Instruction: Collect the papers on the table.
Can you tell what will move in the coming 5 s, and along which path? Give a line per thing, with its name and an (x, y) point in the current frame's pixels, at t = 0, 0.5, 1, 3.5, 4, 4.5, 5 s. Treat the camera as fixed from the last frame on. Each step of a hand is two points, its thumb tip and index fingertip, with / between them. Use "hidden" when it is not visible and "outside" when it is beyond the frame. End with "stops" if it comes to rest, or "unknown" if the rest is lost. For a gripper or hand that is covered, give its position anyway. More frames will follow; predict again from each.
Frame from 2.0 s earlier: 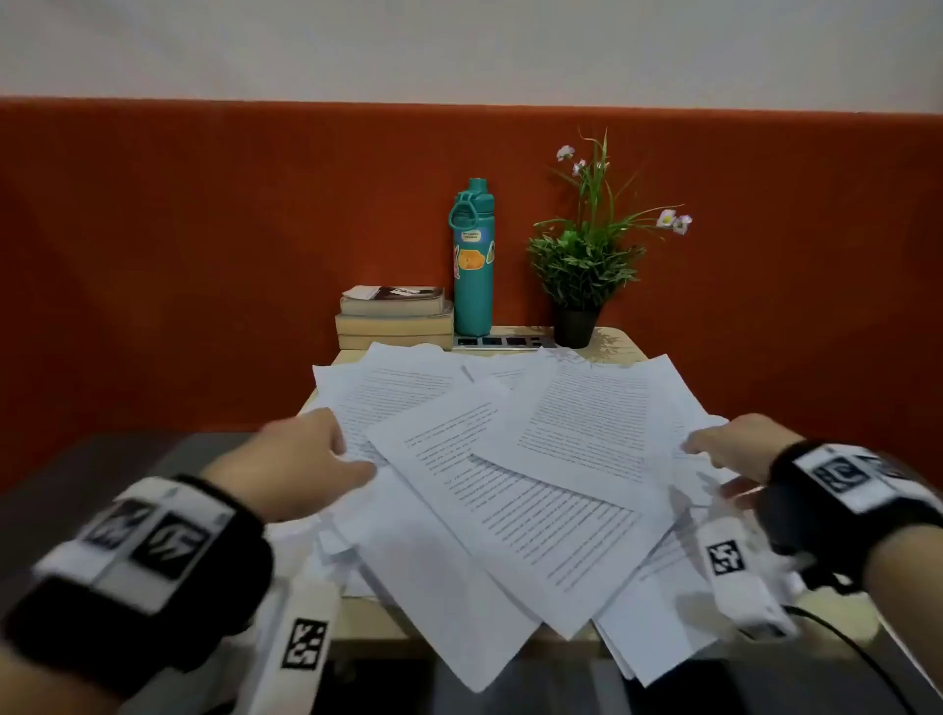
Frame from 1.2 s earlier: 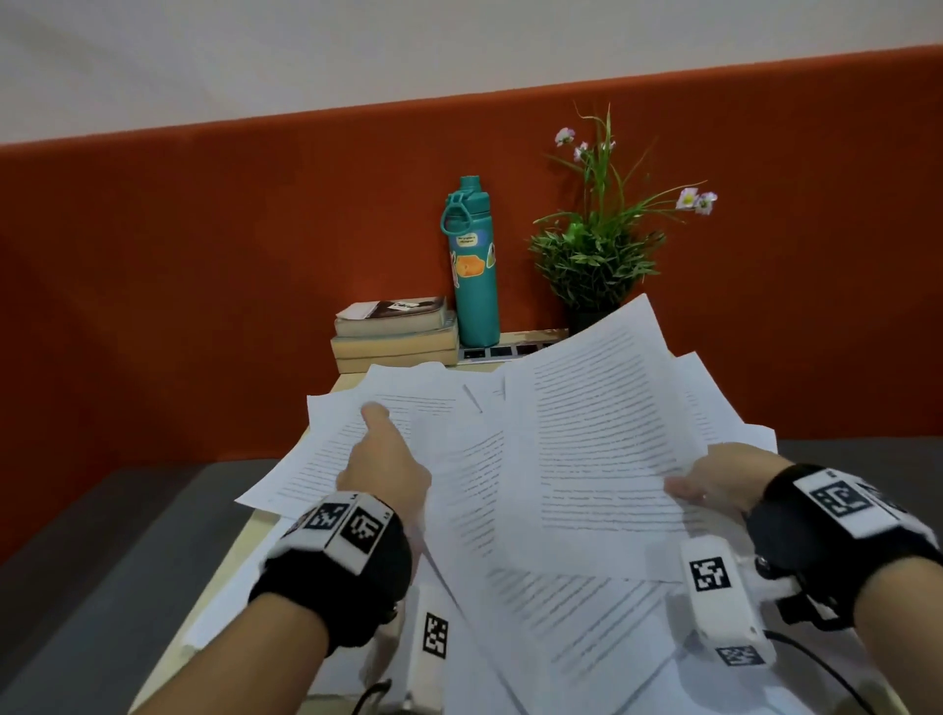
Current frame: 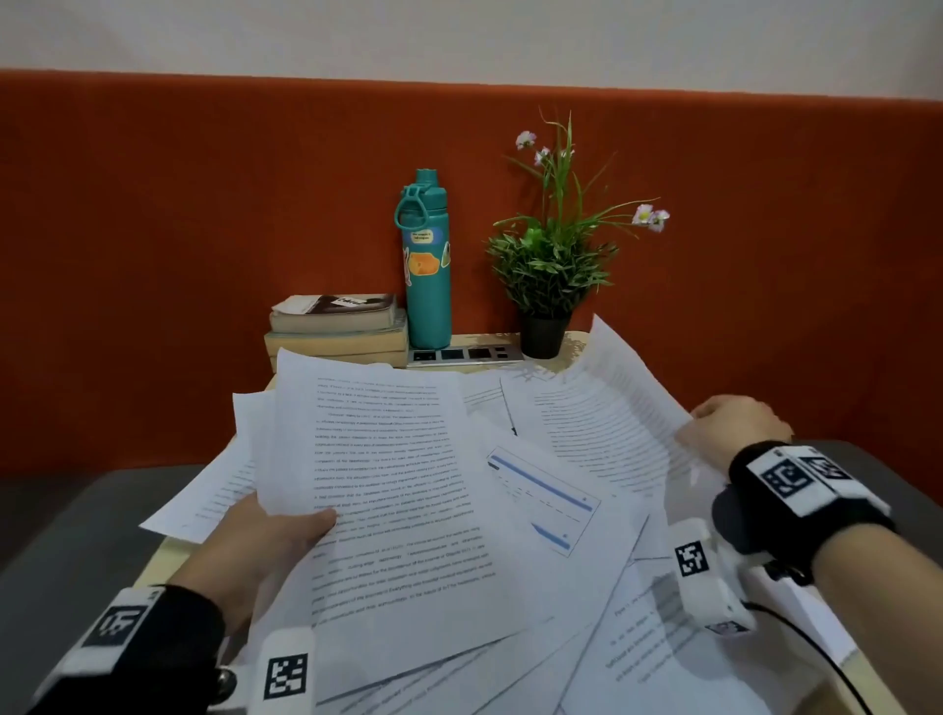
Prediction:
stack of printed white papers: (427, 523) (432, 527) (438, 517) hidden hidden hidden (542, 443)
white sheets with dense text: (221, 479) (221, 479) (221, 479) hidden hidden hidden (295, 295)
right hand: (684, 441)/(691, 436) (664, 504)/(679, 509) (599, 504)/(594, 492) unknown

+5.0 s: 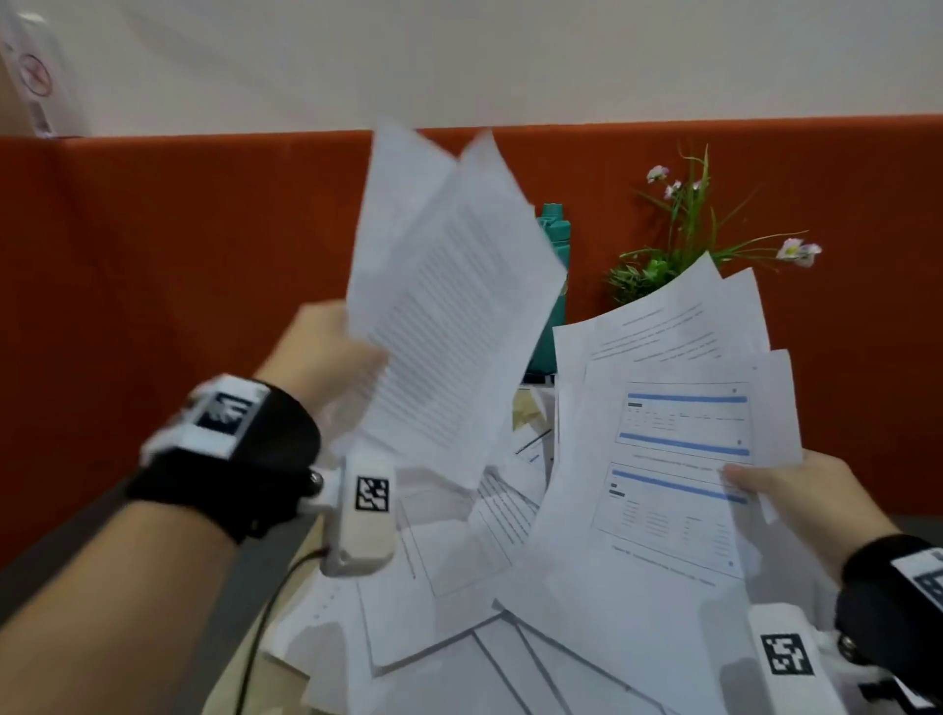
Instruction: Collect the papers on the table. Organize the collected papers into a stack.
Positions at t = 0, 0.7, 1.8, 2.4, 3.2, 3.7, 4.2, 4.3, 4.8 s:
stack of printed white papers: (670, 479) (605, 437) (453, 490) (439, 487) (447, 488) (446, 472) (493, 485) (497, 485) (525, 496)
white sheets with gray screenshots: hidden hidden (667, 479) (687, 555) (669, 533) (673, 520) (689, 350) (643, 410) hidden
left hand: (379, 365)/(396, 327) (497, 473)/(503, 451) (410, 524)/(420, 511) (396, 518)/(416, 504) (413, 522)/(422, 517) (404, 504)/(422, 490) (456, 483)/(460, 452) (462, 471)/(468, 452) (478, 494)/(485, 454)
right hand: (721, 473)/(723, 449) (729, 397)/(681, 395) (717, 507)/(776, 520) (736, 510)/(755, 487) (699, 484)/(716, 461) (722, 458)/(735, 446) (808, 374)/(796, 379) (744, 426)/(735, 434) (637, 471)/(662, 470)

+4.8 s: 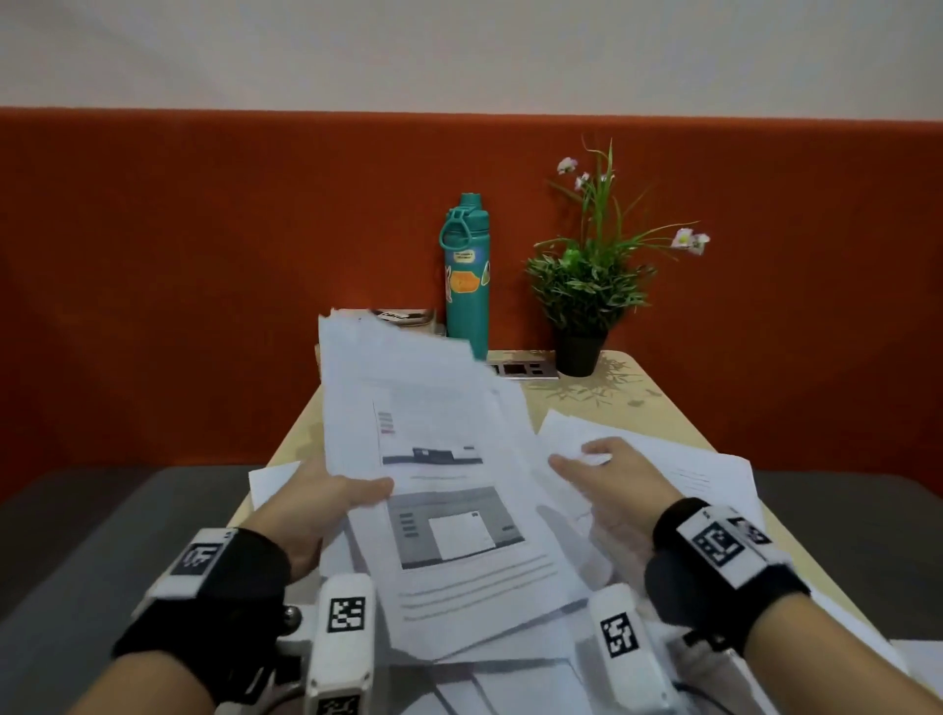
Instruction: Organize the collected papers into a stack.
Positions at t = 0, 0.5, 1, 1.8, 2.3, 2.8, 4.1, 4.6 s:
stack of printed white papers: (442, 486) (493, 441) (607, 414) (605, 419) (601, 425) (588, 436) stops
white sheets with outlined forms: hidden hidden (385, 527) (406, 531) (395, 508) (381, 483) (394, 497) (397, 494)
left hand: (394, 489)/(401, 447) (402, 433)/(409, 422) (368, 527)/(316, 471) (354, 529)/(295, 501) (333, 492)/(324, 476) (319, 458)/(308, 415) (349, 501)/(326, 494) (333, 458)/(332, 460)
right hand: (550, 452)/(576, 449) (564, 461)/(559, 439) (637, 441)/(651, 431) (637, 460)/(647, 447) (646, 461)/(647, 448) (641, 467)/(640, 451) stops

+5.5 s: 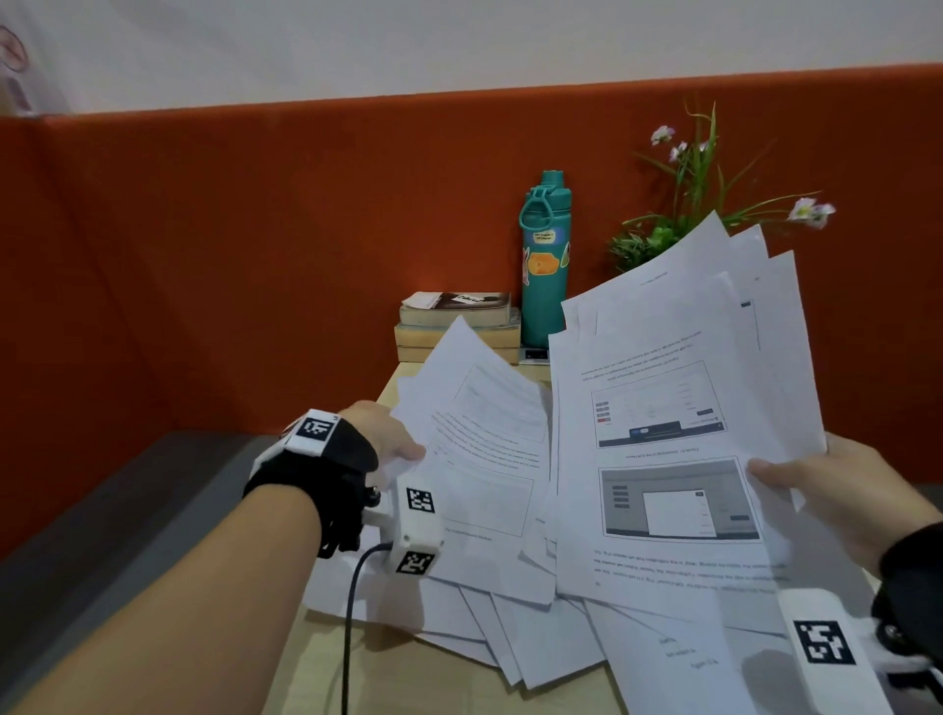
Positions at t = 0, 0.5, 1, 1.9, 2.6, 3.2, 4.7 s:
stack of printed white papers: (681, 439) (684, 433) (684, 423) (617, 393) (670, 391) (676, 399) (607, 371)
white sheets with outlined forms: (479, 464) (464, 365) (434, 232) hidden hidden hidden hidden
white sheets with blue dialog screenshot: hidden (455, 583) (455, 583) (455, 583) (456, 506) (460, 488) hidden
left hand: (421, 447)/(395, 431) (412, 330)/(414, 336) (351, 215)/(354, 223) (523, 368)/(498, 376) (473, 476)/(450, 485) (414, 477)/(392, 473) (493, 375)/(455, 350)
right hand: (749, 469)/(749, 443) (754, 465)/(754, 437) (755, 456)/(749, 421) (712, 388)/(684, 373) (731, 421)/(732, 391) (742, 428)/(742, 397) (699, 359)/(679, 351)

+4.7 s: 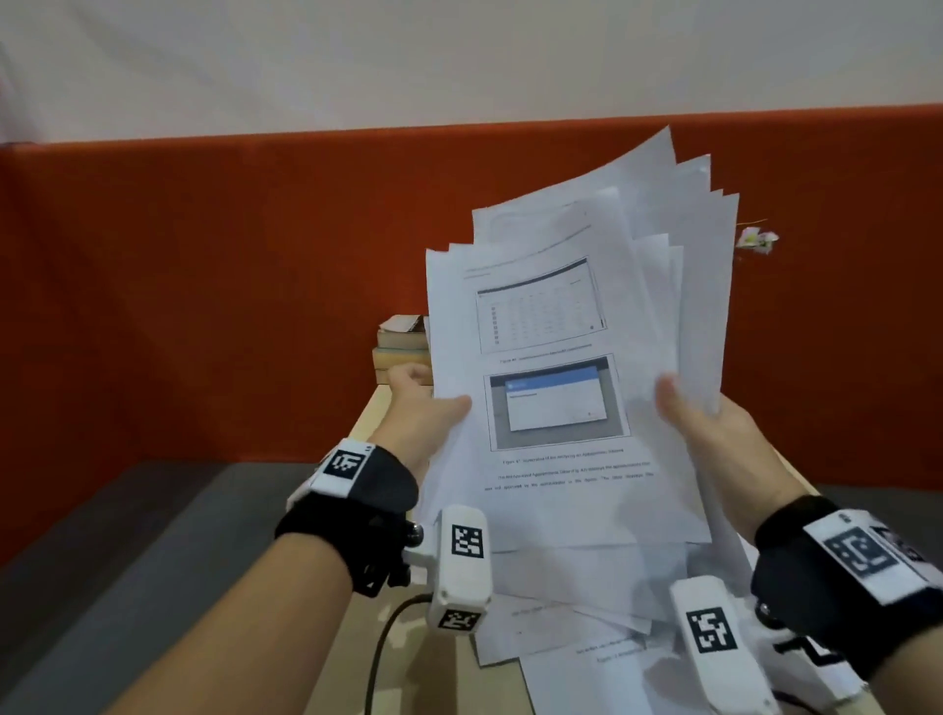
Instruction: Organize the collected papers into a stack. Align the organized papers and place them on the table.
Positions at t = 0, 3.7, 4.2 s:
stack of printed white papers: (575, 391) (332, 412) (416, 410)
white sheets with text and box diagram: hidden (668, 463) (677, 324)
left hand: (468, 397)/(431, 374) (308, 443)/(300, 459) (383, 436)/(363, 433)
right hand: (657, 378)/(639, 371) (734, 479)/(743, 468) (741, 319)/(745, 296)

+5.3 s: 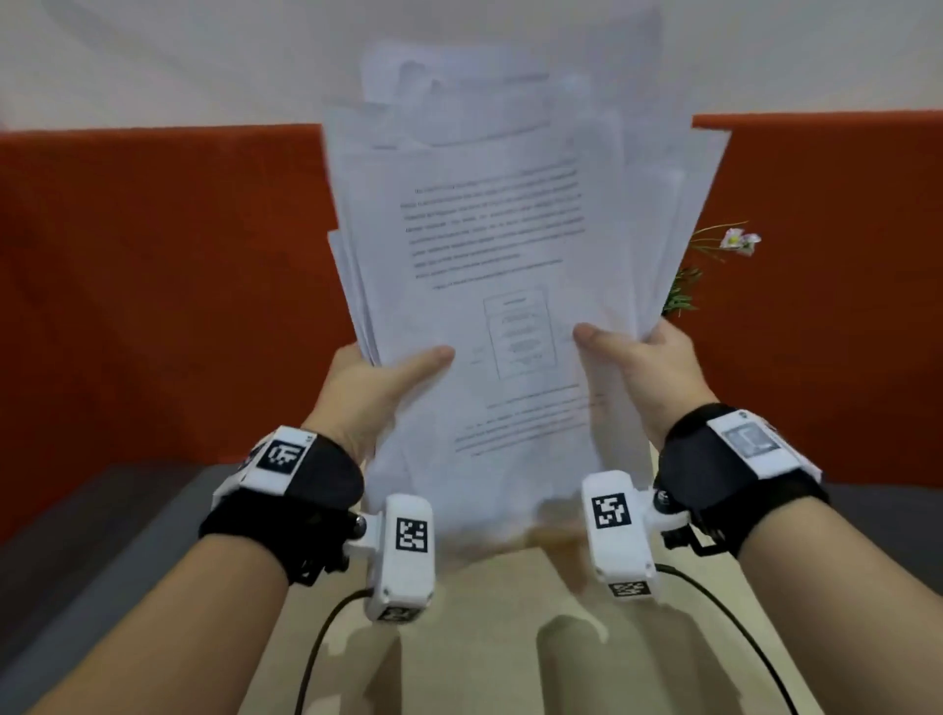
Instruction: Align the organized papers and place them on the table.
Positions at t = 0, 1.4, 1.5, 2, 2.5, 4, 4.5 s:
stack of printed white papers: (508, 302) (534, 344) (534, 345) (531, 347) (534, 385) (519, 409) (514, 409)
left hand: (443, 357)/(431, 330) (448, 302)/(386, 267) (456, 321)/(404, 294) (449, 264)/(392, 235) (666, 261)/(658, 121) (404, 365)/(332, 291) (391, 349)/(345, 279)
right hand: (581, 334)/(591, 308) (611, 294)/(654, 268) (596, 327)/(622, 301) (588, 315)/(613, 289) (586, 308)/(593, 290) (643, 362)/(711, 295) (653, 341)/(676, 291)

